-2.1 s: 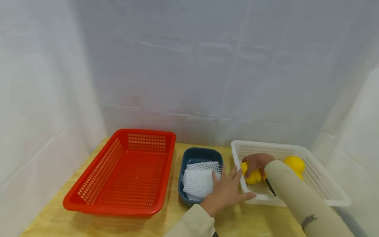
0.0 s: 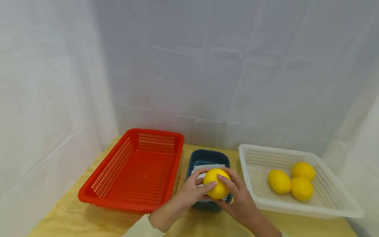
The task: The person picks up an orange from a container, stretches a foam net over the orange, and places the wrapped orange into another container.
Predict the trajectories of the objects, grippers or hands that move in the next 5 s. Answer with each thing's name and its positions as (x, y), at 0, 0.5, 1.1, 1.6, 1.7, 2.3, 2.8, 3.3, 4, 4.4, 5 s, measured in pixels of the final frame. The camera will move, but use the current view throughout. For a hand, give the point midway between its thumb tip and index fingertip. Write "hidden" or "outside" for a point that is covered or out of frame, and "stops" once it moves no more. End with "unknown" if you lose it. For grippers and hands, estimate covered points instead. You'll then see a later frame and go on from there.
yellow orange: (217, 184) (209, 182) (209, 191) (207, 198) (207, 199) (204, 225) stops
white foam net: (200, 180) (200, 180) (200, 180) (200, 180) (200, 180) (200, 180) (200, 180) (200, 180) (200, 180) (208, 186) (211, 179)
left hand: (209, 173) (205, 179) (204, 195) (202, 190) (201, 193) (198, 215) (197, 213) (198, 215) (198, 215) (199, 216) (194, 197)
right hand: (211, 184) (213, 174) (206, 179) (203, 195) (202, 196) (198, 217) (199, 215) (205, 211) (209, 175) (210, 179) (218, 175)

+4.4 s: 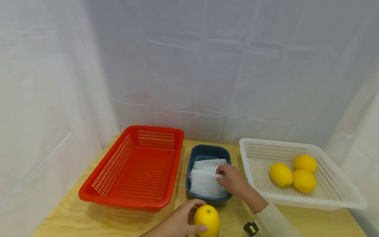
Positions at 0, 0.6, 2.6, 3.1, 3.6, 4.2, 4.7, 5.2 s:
white foam net: (208, 182) (211, 176) (212, 198) (205, 201) (206, 206) (207, 210) stops
left hand: (201, 211) (196, 193) (195, 186) (197, 198) (195, 207) (193, 213) (193, 208) (194, 203)
right hand: (212, 175) (219, 171) (208, 186) (211, 193) (210, 201) (209, 210) (211, 209) (211, 203)

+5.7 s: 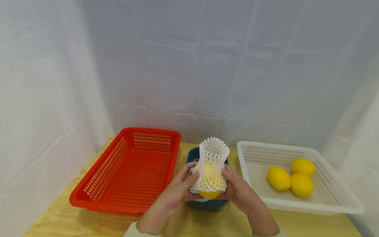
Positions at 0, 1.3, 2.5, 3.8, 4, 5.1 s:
yellow orange: (210, 181) (210, 174) (212, 171) (207, 169) (206, 169) (209, 176)
white foam net: (210, 169) (209, 167) (210, 168) (208, 169) (207, 168) (210, 177)

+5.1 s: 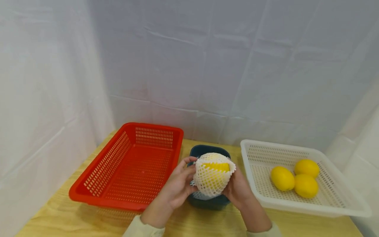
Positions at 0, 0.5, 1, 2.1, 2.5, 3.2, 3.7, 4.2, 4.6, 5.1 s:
yellow orange: (213, 174) (212, 176) (211, 176) (212, 169) (208, 170) (205, 173) (207, 181) (210, 188) (208, 182) (203, 184)
white foam net: (213, 175) (212, 177) (211, 176) (212, 171) (209, 171) (205, 174) (207, 182) (210, 189) (208, 183) (203, 186)
left hand: (193, 161) (195, 162) (191, 161) (198, 158) (197, 161) (192, 163) (194, 171) (199, 178) (194, 172) (197, 175)

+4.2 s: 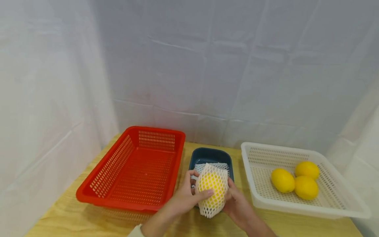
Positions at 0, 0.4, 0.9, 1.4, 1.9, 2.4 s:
yellow orange: (211, 190) (209, 183) (204, 186) (189, 174) (159, 136) hidden
white foam net: (211, 190) (209, 184) (204, 187) (189, 174) (159, 136) hidden
left hand: (200, 179) (196, 174) (198, 176) (183, 163) (155, 130) unknown
right hand: (216, 180) (214, 179) (205, 181) (202, 171) (166, 177) unknown

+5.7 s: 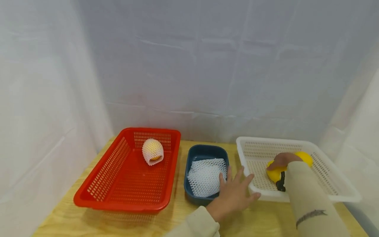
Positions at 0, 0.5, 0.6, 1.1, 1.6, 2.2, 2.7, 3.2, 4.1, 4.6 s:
yellow orange: (277, 171) (277, 172) (277, 171) (278, 165) (274, 163) (250, 158) (214, 183) (208, 185) (209, 200) (205, 219)
right hand: (263, 165) (264, 165) (264, 165) (264, 158) (259, 156) (241, 155) (208, 185) (210, 171) (205, 197) (201, 208)

